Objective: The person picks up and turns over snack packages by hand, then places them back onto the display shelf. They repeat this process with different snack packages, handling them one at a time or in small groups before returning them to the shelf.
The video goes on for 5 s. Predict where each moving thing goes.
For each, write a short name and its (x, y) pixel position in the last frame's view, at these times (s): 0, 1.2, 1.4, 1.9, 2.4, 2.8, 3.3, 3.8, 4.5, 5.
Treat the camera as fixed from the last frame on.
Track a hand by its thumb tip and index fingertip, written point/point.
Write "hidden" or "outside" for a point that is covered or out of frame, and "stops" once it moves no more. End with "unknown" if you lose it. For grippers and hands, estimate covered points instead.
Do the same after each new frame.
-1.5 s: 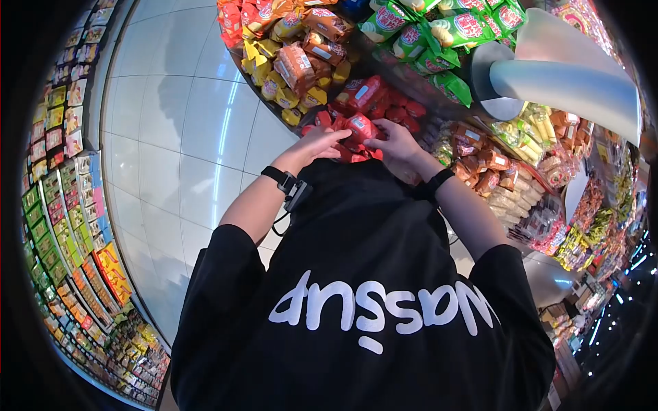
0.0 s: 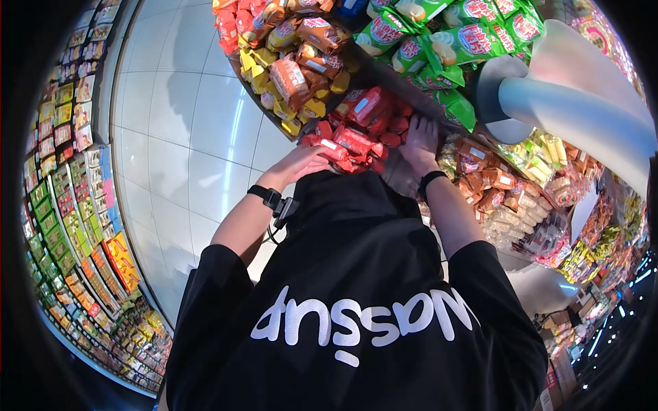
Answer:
red snack pack: hidden (415, 222) (419, 248) (420, 280) (397, 242) (407, 242) (398, 242) (438, 242) (423, 266) (395, 259)
red snack pack: hidden (418, 260) (421, 296) (404, 309) (439, 281) (438, 281) (443, 273) (487, 242) (470, 231) (470, 323)
left hand: (326, 146)/(328, 150) (360, 181)/(374, 181) (369, 226)/(406, 217) (379, 308)/(417, 255) (358, 263)/(386, 216) (361, 250)/(389, 202) (373, 282)/(402, 204) (427, 295)/(447, 206) (418, 299)/(445, 212) (374, 259)/(431, 211)
right hand: (402, 145)/(416, 115) (419, 275)/(442, 211) (422, 305)/(444, 248) (419, 313)/(478, 235) (432, 293)/(454, 273) (431, 294)/(453, 283) (440, 285)/(462, 276) (504, 253)/(530, 187) (513, 208)/(468, 173) (471, 349)/(498, 286)

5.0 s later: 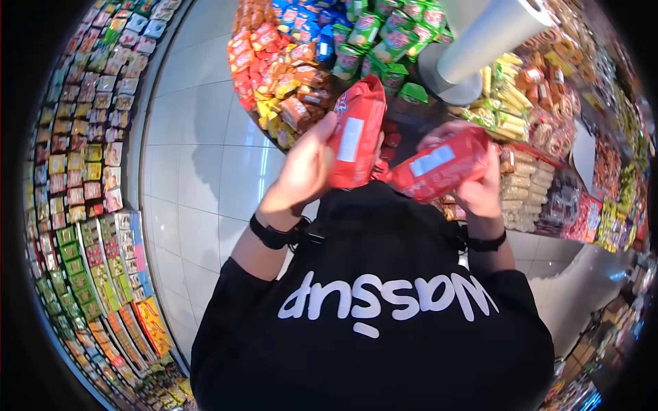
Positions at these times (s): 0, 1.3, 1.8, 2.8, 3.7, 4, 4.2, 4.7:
red snack pack: (357, 132) (358, 174) (364, 176) (344, 180) (267, 183) (264, 171) (270, 167) (286, 165)
red snack pack: (440, 164) (394, 211) (393, 213) (432, 186) (400, 133) (395, 133) (392, 131) (407, 132)
left hand: (327, 102)/(374, 107) (347, 176)/(362, 143) (351, 156)/(372, 146) (333, 158)/(356, 167) (258, 168)/(280, 173) (256, 157)/(275, 163) (260, 153)/(280, 159) (277, 149)/(297, 157)
right hand: (460, 191)/(442, 127) (405, 242)/(401, 179) (405, 241)/(402, 179) (447, 181)/(447, 184) (408, 139)/(405, 127) (407, 139)/(403, 130) (402, 135)/(401, 126) (405, 151)/(405, 147)

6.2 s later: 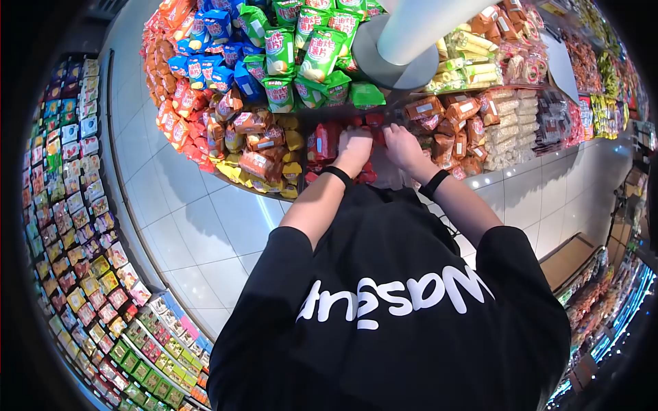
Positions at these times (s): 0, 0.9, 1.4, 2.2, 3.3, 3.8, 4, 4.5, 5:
red snack pack: (326, 141) (326, 141) (326, 132) (342, 153) (380, 138) hidden hidden hidden hidden
red snack pack: hidden hidden hidden hidden (335, 134) (342, 132) (341, 133) (356, 156) (383, 182)
left hand: (366, 141)/(364, 135) (364, 136)/(361, 136) (333, 146)/(327, 130) (330, 149)/(345, 158) (346, 144)/(333, 147) (345, 147)/(341, 141) (351, 144)/(338, 146) (363, 176)/(352, 157) (375, 196)/(376, 174)
right hand: (388, 143)/(387, 132) (384, 140)/(378, 129) (383, 133)/(381, 120) (381, 159)/(373, 134) (386, 151)/(384, 141) (375, 153)/(373, 142) (376, 150)/(373, 139) (383, 153)/(385, 146) (389, 182)/(389, 177)

